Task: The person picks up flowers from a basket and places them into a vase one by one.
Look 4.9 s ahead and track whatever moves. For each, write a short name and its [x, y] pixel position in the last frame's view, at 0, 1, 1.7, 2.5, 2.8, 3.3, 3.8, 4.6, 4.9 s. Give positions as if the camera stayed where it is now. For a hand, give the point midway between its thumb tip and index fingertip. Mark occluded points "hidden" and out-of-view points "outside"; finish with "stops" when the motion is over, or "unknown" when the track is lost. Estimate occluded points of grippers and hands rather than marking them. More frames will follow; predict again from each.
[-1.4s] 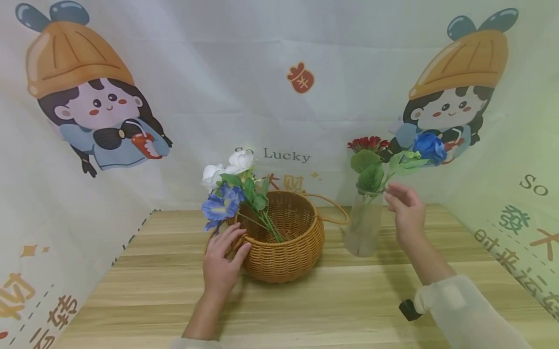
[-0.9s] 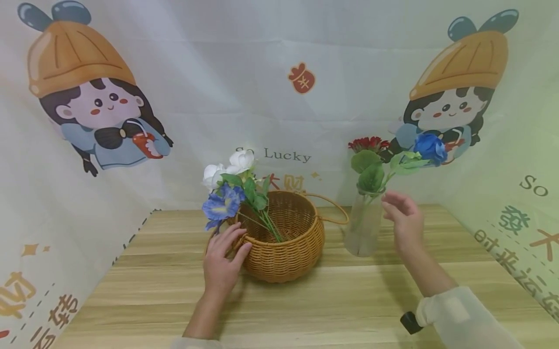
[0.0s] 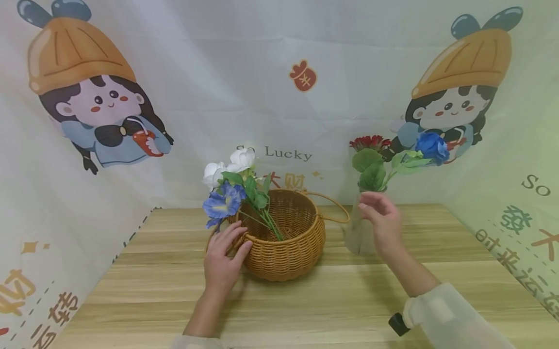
large white rose: [243, 161] [243, 161] [243, 161] [243, 161] [243, 161] [243, 161] [242, 160] [244, 151] [254, 134]
right hand: [348, 199] [313, 194] [283, 189] [266, 203] [262, 210] [262, 213] [261, 214] [265, 207] [268, 202]

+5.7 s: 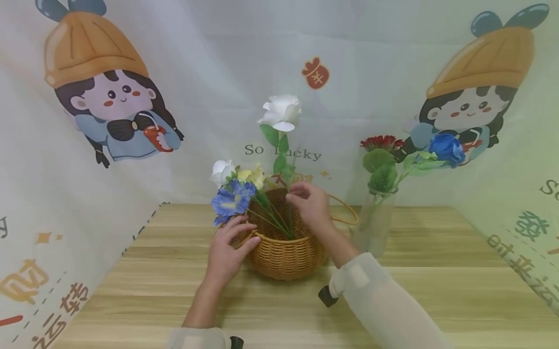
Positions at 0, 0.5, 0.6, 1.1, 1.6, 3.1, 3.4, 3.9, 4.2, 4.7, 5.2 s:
large white rose: [281, 115] [305, 104] [306, 101] [338, 83] [377, 61] [412, 49] [408, 68] [390, 86] [384, 93] [381, 96] [363, 132]
right hand: [281, 191] [293, 185] [295, 183] [312, 170] [334, 157] [378, 144] [376, 154] [372, 167] [370, 171] [370, 173] [368, 175]

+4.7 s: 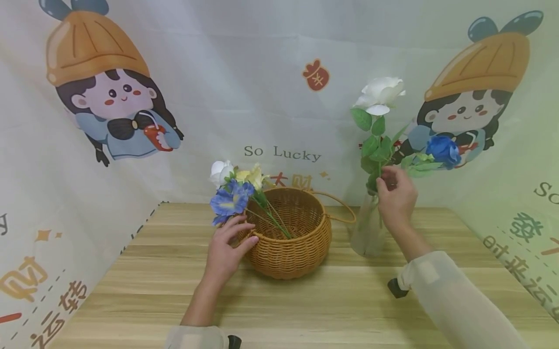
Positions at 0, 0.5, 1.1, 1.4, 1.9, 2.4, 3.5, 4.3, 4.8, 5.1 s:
large white rose: [380, 98] [362, 133] [364, 142] stops
right hand: [368, 174] [366, 176] [369, 178] [367, 181] [350, 188] [326, 187] [285, 185] [274, 202] [272, 210] [272, 212]

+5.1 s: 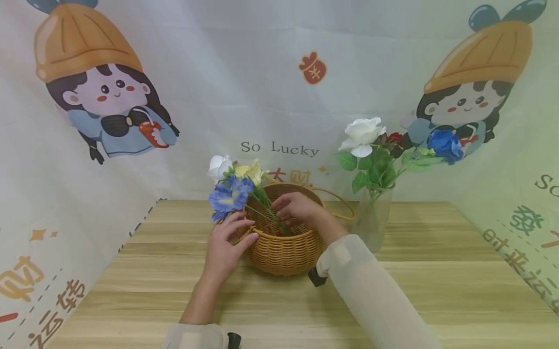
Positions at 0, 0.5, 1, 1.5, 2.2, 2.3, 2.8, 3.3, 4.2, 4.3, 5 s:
yellow flower: [249, 172] [248, 171] [262, 164] [277, 146] [275, 141] [272, 141] [275, 136] [291, 128] [357, 95] [367, 92] [429, 89]
right hand: [270, 209] [270, 208] [272, 199] [277, 188] [279, 189] [279, 189] [279, 187] [285, 184] [330, 162] [337, 160] [374, 154]

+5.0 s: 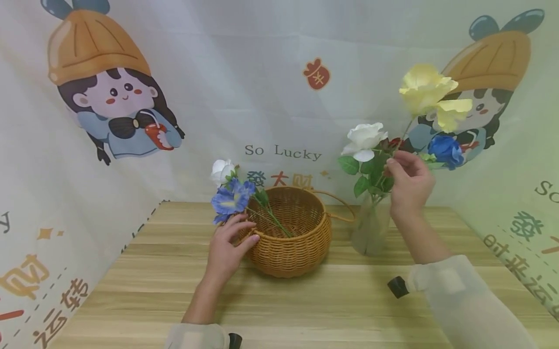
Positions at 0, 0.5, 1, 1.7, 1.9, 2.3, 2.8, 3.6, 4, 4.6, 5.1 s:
yellow flower: [430, 95] [484, 82] [517, 86] [461, 127] [454, 130] [441, 133] [432, 135] [419, 147] stops
right hand: [375, 158] [404, 145] [420, 140] [396, 167] [392, 170] [387, 174] [384, 174] [381, 175] [381, 176] [378, 187] [365, 192]

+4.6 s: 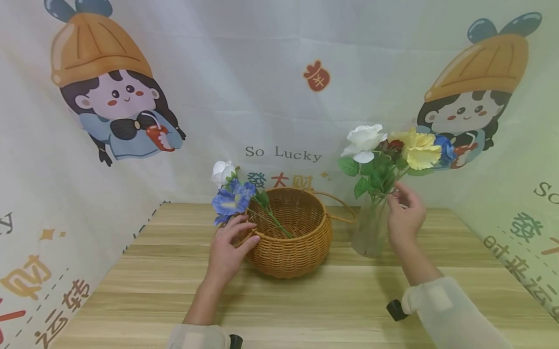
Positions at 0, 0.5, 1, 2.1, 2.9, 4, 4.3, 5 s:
small white rose: [224, 174] [224, 174] [224, 174] [224, 174] [224, 174] [226, 176] [228, 170] [236, 157]
right hand: [378, 188] [365, 193] [342, 191] [289, 187] [274, 209] [270, 217] [272, 215] [277, 203]

